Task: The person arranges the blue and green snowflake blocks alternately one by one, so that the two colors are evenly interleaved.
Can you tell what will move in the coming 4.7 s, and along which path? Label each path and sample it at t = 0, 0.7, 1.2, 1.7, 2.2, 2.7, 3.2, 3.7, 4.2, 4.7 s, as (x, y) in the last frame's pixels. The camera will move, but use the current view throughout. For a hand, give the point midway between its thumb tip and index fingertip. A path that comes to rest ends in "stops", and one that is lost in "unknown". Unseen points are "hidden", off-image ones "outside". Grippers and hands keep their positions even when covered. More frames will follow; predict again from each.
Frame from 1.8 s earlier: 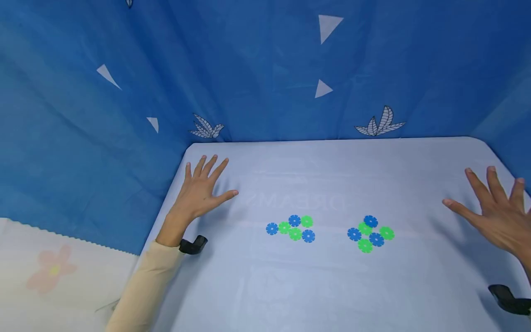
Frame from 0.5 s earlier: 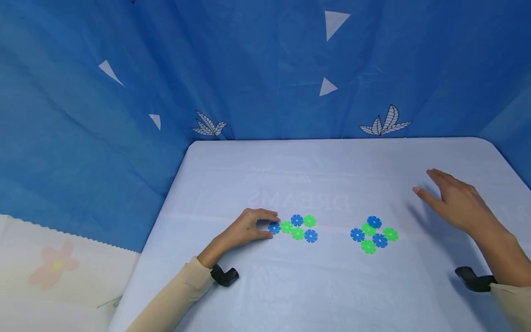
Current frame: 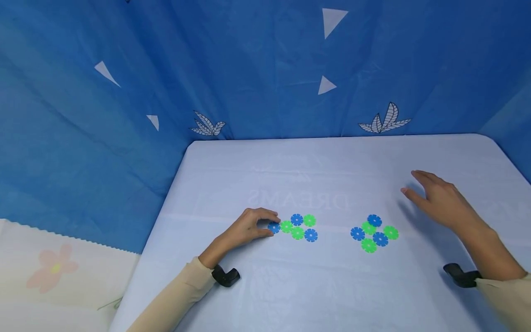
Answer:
blue snowflake block: (274, 227) (274, 225) (275, 209) (282, 194) (283, 183) stops
green snowflake block: (309, 220) (309, 220) (309, 220) (309, 220) (309, 220) (310, 222) (312, 221) (313, 222) (313, 222) (310, 209)
left hand: (276, 231) (276, 227) (276, 210) (283, 194) (285, 182) stops
right hand: (413, 182) (383, 190) (361, 200) (330, 210) (311, 221) (308, 225) (309, 227) (310, 227) (311, 226) (308, 212)

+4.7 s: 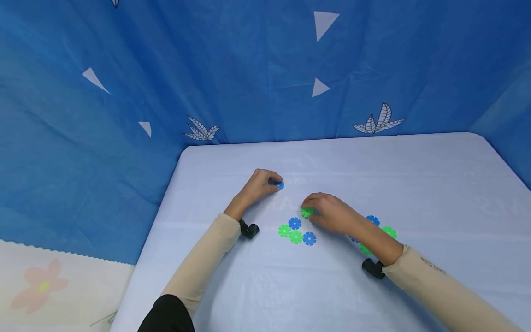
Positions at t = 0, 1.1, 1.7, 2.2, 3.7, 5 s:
green snowflake block: (307, 212) (291, 188) stops
left hand: (281, 185) (281, 184) (281, 185) (281, 185) (281, 186) (292, 188)
right hand: (306, 215) (290, 188) (288, 187) (287, 187) (307, 226) (310, 251)

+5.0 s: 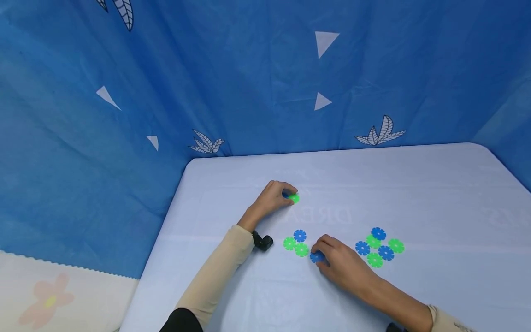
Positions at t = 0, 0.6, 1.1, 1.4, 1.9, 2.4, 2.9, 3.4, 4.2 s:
blue snowflake block: (316, 256) (316, 254) (314, 223) (311, 209) (307, 201) stops
right hand: (315, 262) (316, 258) (314, 226) (310, 212) (306, 203) (304, 201) (304, 201) (304, 202) (285, 251)

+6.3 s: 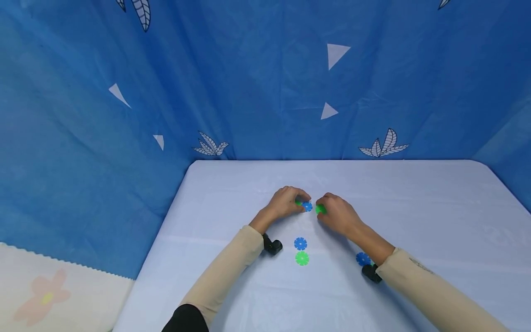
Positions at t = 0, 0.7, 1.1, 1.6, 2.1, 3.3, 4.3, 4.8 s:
blue snowflake block: (300, 243) (300, 243) (300, 243) (300, 243) (300, 243) (300, 244) (311, 246) (319, 236)
left hand: (309, 206) (308, 205) (308, 205) (308, 206) (308, 206) (321, 208) stops
right hand: (320, 212) (316, 210) (316, 209) (316, 209) (316, 210) (297, 248) (312, 248) (318, 239)

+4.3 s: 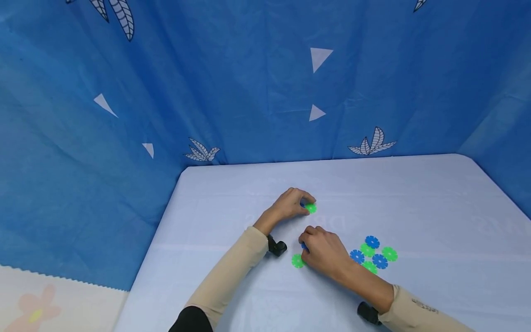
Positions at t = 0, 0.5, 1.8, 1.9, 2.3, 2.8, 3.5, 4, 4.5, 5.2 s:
blue snowflake block: (304, 246) (312, 236) (321, 209) stops
green snowflake block: (298, 261) (298, 261) (298, 261) (298, 261) (298, 261) (298, 261) (298, 261) (298, 261) (299, 270) (300, 275)
left hand: (313, 208) (313, 208) (313, 208) (313, 208) (313, 208) (313, 208) (313, 209) (316, 206) (324, 208) (325, 209)
right hand: (305, 248) (310, 239) (320, 211) (319, 211) (320, 210) (321, 214) (301, 261) (296, 267) (297, 275) (299, 282)

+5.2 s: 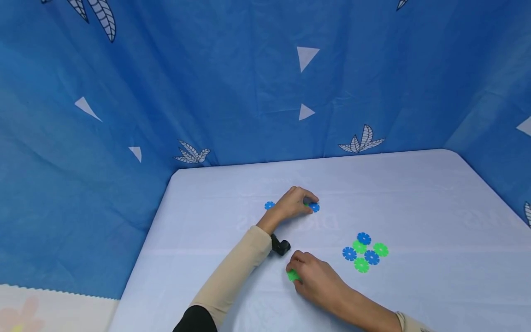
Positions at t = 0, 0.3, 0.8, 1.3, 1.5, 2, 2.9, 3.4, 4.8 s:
green snowflake block: (294, 275) (294, 277) (313, 252) (330, 216) (330, 212) (327, 208) stops
left hand: (317, 208) (317, 208) (316, 207) (316, 208) (317, 208) (317, 208) (316, 208) (317, 208) (329, 208)
right hand: (292, 282) (294, 284) (312, 255) (329, 219) (328, 214) (326, 209) (325, 209) (335, 220) (349, 264)

